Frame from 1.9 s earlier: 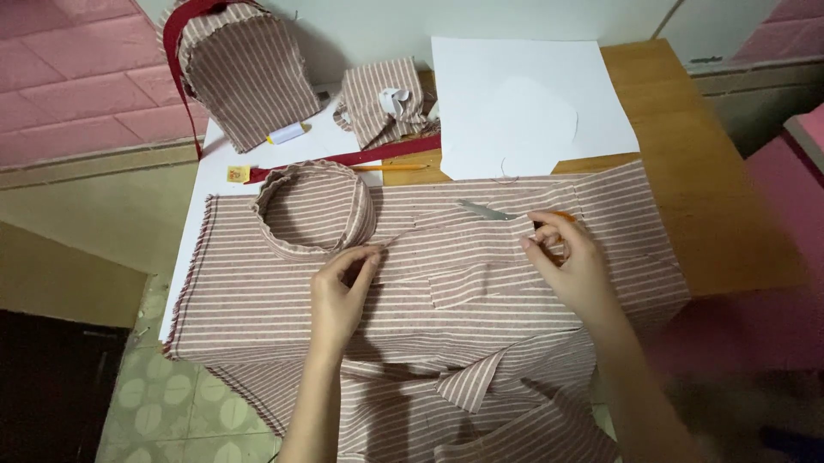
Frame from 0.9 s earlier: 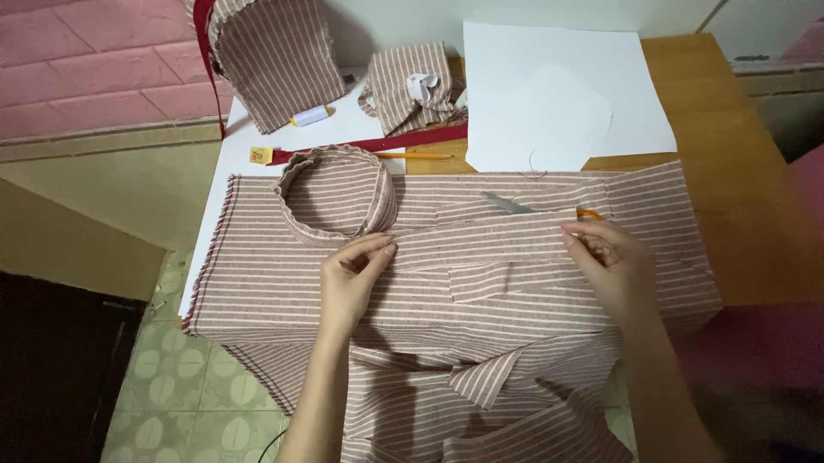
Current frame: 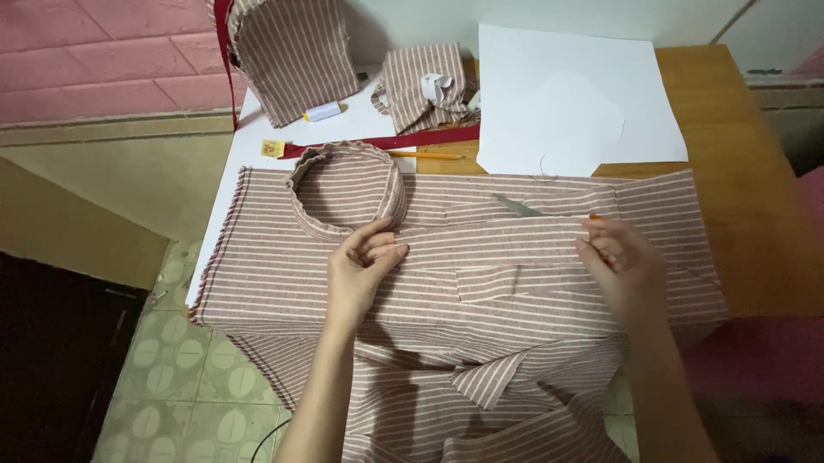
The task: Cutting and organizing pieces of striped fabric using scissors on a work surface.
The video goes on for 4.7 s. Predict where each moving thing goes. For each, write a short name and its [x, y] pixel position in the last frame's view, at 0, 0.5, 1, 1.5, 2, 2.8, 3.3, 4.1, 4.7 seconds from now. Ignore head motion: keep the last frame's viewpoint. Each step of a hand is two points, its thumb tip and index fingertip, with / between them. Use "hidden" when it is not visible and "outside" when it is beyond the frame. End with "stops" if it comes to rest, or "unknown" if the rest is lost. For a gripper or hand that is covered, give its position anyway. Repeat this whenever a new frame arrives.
striped fabric strip with frayed end: [494, 242] [492, 242] [497, 247] [496, 243] [493, 241] [490, 248] [487, 251] [399, 175] [307, 51]
striped fabric strip: [494, 242] [492, 242] [497, 247] [496, 243] [493, 241] [490, 248] [487, 251] [399, 175] [312, 56]
left hand: [408, 252]/[388, 219] [403, 243]/[391, 221] [402, 244]/[388, 223] [403, 243]/[390, 226] [399, 242]/[386, 227] [415, 256]/[396, 229] [422, 266]/[405, 228] [307, 161]/[294, 152] outside
right hand: [580, 248]/[587, 227] [585, 242]/[598, 218] [596, 245]/[612, 217] [591, 242]/[607, 227] [595, 243]/[621, 220] [582, 245]/[596, 222] [564, 253]/[578, 224] [495, 205]/[508, 185] [379, 162]/[381, 154]

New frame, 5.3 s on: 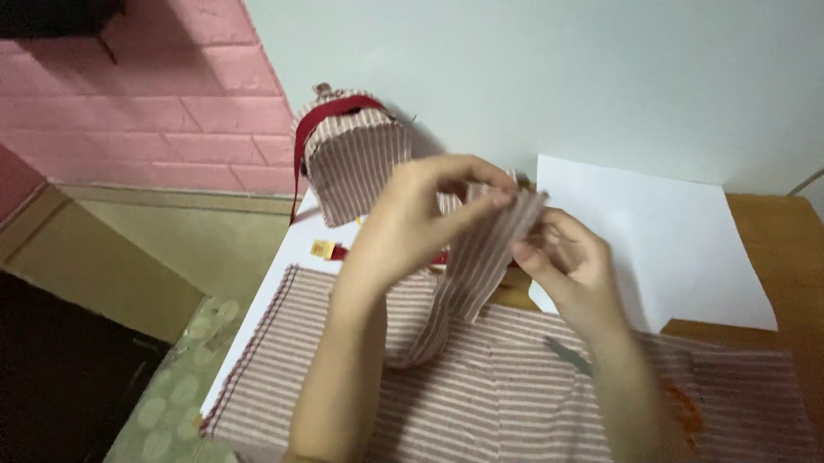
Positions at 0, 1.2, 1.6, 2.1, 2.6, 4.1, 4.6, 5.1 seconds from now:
striped fabric strip with frayed end: [487, 251] [551, 265] [541, 258] [559, 256] [562, 256] [546, 225] [572, 248] [539, 241]
striped fabric strip: [487, 255] [548, 274] [538, 267] [560, 264] [566, 260] [554, 273] [583, 262] [557, 244]
left hand: [508, 203]/[517, 189] [540, 204]/[561, 188] [519, 200]/[559, 199] [550, 225]/[572, 176] [547, 205]/[575, 186] [520, 188]/[538, 189] [537, 194]/[550, 173] [556, 210]/[565, 191]
right hand: [518, 251]/[515, 215] [627, 209]/[604, 208] [625, 211]/[597, 213] [626, 201]/[619, 181] [615, 186]/[619, 177] [675, 202]/[686, 189] [674, 164]/[675, 176] [601, 215]/[635, 127]

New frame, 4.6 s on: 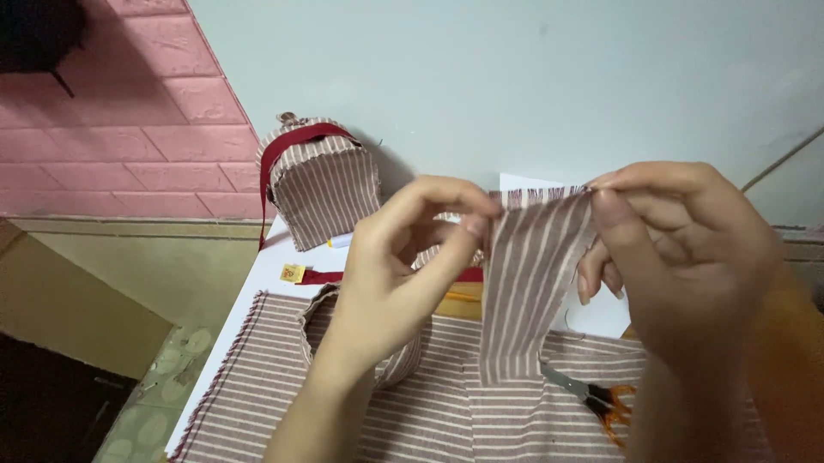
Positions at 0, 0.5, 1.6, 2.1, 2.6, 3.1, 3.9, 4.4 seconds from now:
striped fabric strip with frayed end: [518, 270] [487, 265] [479, 240] [480, 246] [479, 243] [479, 245] [478, 245] [448, 241]
striped fabric strip: [528, 283] [503, 268] [541, 250] [576, 245] [563, 250] [559, 251] [553, 246] [527, 226]
left hand: [480, 222]/[491, 203] [500, 236]/[508, 218] [489, 222]/[487, 142] [486, 230]/[495, 152] [489, 226]/[490, 146] [492, 231]/[516, 189] [488, 231]/[512, 191] [460, 220]/[476, 176]
right hand: [603, 189]/[605, 201] [543, 238]/[566, 158] [556, 210]/[566, 203] [581, 191]/[587, 182] [562, 188]/[563, 176] [560, 184]/[561, 163] [547, 194]/[554, 165] [517, 250]/[515, 219]

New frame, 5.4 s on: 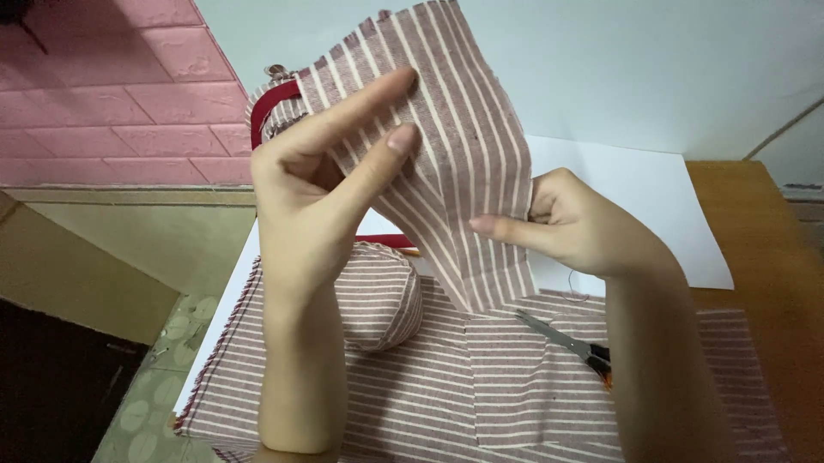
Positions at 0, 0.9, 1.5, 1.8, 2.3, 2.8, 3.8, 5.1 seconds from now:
striped fabric strip with frayed end: [402, 180] [388, 195] [360, 177] [320, 189] [322, 236] [320, 224] [340, 229] [386, 232]
striped fabric strip: [483, 161] [468, 181] [437, 166] [392, 186] [380, 227] [378, 212] [410, 223] [463, 229]
left hand: [410, 141]/[398, 78] [400, 162]/[389, 102] [374, 159]/[366, 101] [351, 187]/[350, 133] [355, 229]/[367, 172] [345, 217]/[363, 158] [370, 230]/[385, 174] [414, 241]/[436, 175]
right hand: [475, 231]/[516, 236] [488, 262]/[562, 268] [447, 266]/[425, 265] [406, 279]/[387, 268] [392, 298]/[379, 273] [390, 275]/[379, 259] [408, 229]/[402, 205] [457, 190]/[448, 171]

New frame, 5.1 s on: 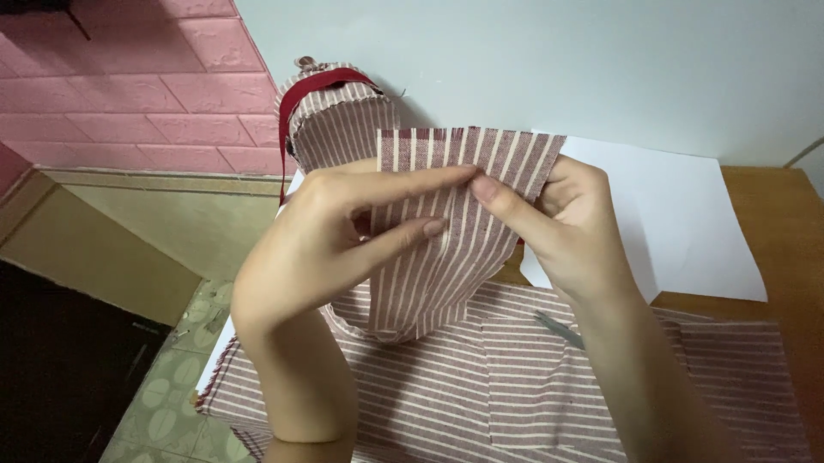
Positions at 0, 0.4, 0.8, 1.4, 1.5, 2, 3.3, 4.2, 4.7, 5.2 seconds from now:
striped fabric strip with frayed end: [409, 225] [410, 223] [426, 204] [436, 168] [429, 167] [394, 146] [342, 230] [465, 242] [484, 272] [508, 203]
striped fabric strip: [487, 225] [481, 230] [508, 194] [511, 175] [510, 168] [483, 159] [427, 225] [589, 264] [564, 223] [550, 262]
left hand: [437, 235]/[463, 169] [438, 232]/[464, 164] [448, 202]/[473, 136] [467, 152]/[477, 110] [458, 146]/[465, 105] [434, 124]/[423, 79] [343, 174]/[332, 133] [507, 202]/[498, 62] [504, 231]/[534, 89] [518, 191]/[539, 120]
right hand: [482, 186]/[474, 167] [464, 224]/[461, 182] [486, 188]/[489, 176] [478, 202]/[482, 172] [473, 205]/[470, 176] [448, 215]/[450, 205] [496, 316]/[498, 185] [579, 211]/[572, 191] [518, 224]/[534, 148] [528, 258]/[518, 244]

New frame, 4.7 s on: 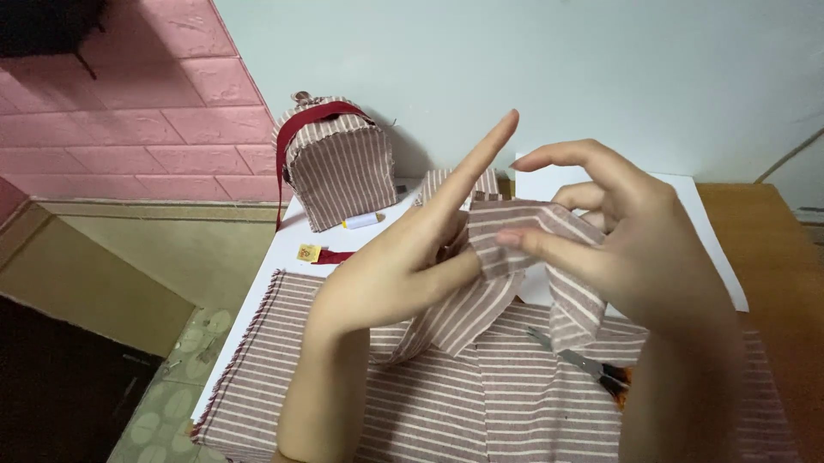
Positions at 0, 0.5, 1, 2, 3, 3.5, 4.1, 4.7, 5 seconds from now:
striped fabric strip with frayed end: [474, 293] [494, 226] [491, 304] [496, 237] [430, 253] [444, 228] [449, 235] [472, 203] [478, 197]
striped fabric strip: [547, 244] [537, 282] [538, 266] [530, 247] [479, 234] [487, 231] [502, 217] [500, 200] [504, 202]
left hand: [492, 254]/[512, 123] [503, 216]/[520, 149] [511, 198]/[536, 142] [487, 210]/[485, 102] [439, 204]/[452, 192] [453, 224]/[455, 174] [455, 203]/[470, 166] [439, 166]/[427, 215] [436, 164]/[421, 213]
right hand: [505, 246]/[517, 175] [516, 278]/[506, 266] [486, 260]/[521, 225] [528, 204]/[519, 194] [475, 228]/[466, 201] [478, 226]/[471, 211] [499, 195]/[494, 166] [519, 155]/[522, 195] [534, 152]/[546, 208]

